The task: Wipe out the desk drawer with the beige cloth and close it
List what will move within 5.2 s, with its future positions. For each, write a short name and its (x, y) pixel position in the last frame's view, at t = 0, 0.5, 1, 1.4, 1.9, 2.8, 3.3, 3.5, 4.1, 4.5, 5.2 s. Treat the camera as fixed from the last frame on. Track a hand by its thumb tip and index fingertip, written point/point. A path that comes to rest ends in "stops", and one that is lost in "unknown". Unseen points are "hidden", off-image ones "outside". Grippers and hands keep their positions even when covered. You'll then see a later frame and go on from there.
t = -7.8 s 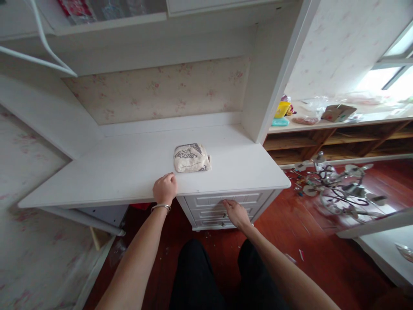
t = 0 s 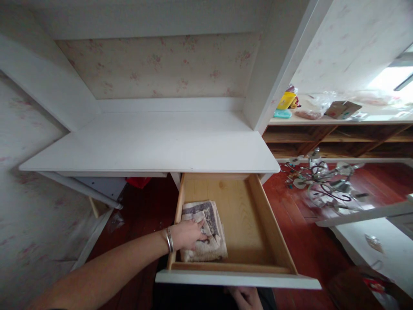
beige patterned cloth: (204, 231) (205, 196) (229, 197) (239, 198) (241, 226) (204, 198) (229, 195) (240, 196) (247, 231) (207, 231) (204, 196)
left hand: (195, 250)/(207, 240) (200, 207)/(210, 200) (229, 210)/(236, 203) (241, 213)/(248, 204) (240, 248)/(252, 234) (199, 211)/(213, 196) (228, 208)/(238, 194) (240, 209)/(249, 197) (247, 252)/(262, 245) (198, 250)/(218, 235) (207, 215)/(212, 199)

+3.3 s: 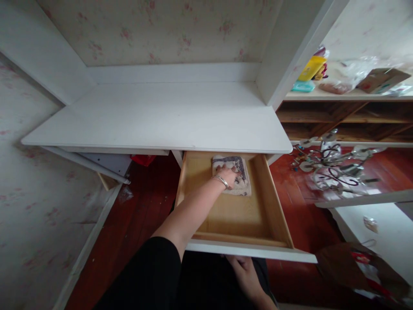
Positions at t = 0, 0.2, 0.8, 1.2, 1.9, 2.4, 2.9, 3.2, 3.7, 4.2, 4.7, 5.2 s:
beige patterned cloth: (232, 175) (243, 177) (248, 209) (208, 207) (206, 175) (207, 175) (199, 167) (218, 165) (256, 169) (245, 194) (232, 223) (195, 216)
left hand: (230, 188)/(241, 175) (242, 188)/(253, 178) (246, 227)/(261, 222) (199, 223)/(219, 211) (209, 193)/(214, 178) (202, 185)/(206, 175) (202, 161)/(204, 163) (231, 167)/(228, 166) (265, 178)/(264, 168) unknown
right hand: (226, 252)/(221, 258) (226, 253)/(221, 261) (226, 257)/(228, 276) (226, 256)/(222, 266) (226, 256)/(224, 270) (226, 255)/(223, 267) (226, 255)/(225, 268) (226, 255)/(224, 270) (227, 254)/(225, 271) (227, 254)/(225, 270) (225, 256)/(222, 263) (226, 255)/(224, 267)

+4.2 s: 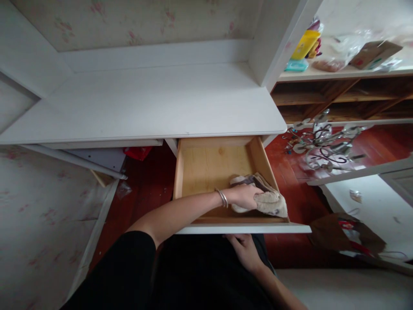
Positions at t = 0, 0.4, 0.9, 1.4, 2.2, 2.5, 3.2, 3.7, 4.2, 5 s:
beige patterned cloth: (242, 176) (231, 203) (195, 201) (196, 160) (192, 165) (212, 161) (250, 151) (256, 195) (215, 205) (194, 154)

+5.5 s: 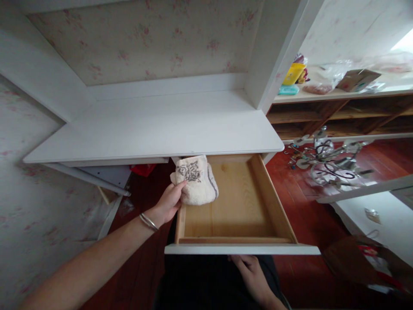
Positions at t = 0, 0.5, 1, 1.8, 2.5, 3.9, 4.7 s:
beige patterned cloth: (197, 180) (210, 166) (225, 183) (260, 220) (197, 218) (189, 172) (186, 228)
left hand: (187, 181)/(190, 178) (219, 165)/(218, 165) unknown

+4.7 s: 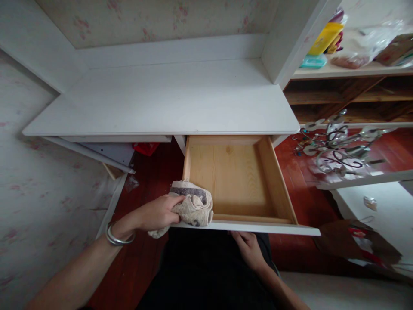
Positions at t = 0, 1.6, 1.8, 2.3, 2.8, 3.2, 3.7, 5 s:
beige patterned cloth: (188, 206) (289, 194) (288, 184) (277, 155) (256, 184) (234, 216) (181, 197) (192, 195)
left hand: (176, 217)/(187, 213) (286, 202)/(301, 205) (283, 188)/(296, 190) (281, 164)/(286, 160) unknown
right hand: (232, 231)/(229, 240) (231, 231)/(228, 238) (232, 231)/(227, 237) (232, 229)/(228, 236) (232, 230)/(227, 235) (232, 233)/(228, 237) (231, 231)/(228, 237) (228, 213)/(224, 216)

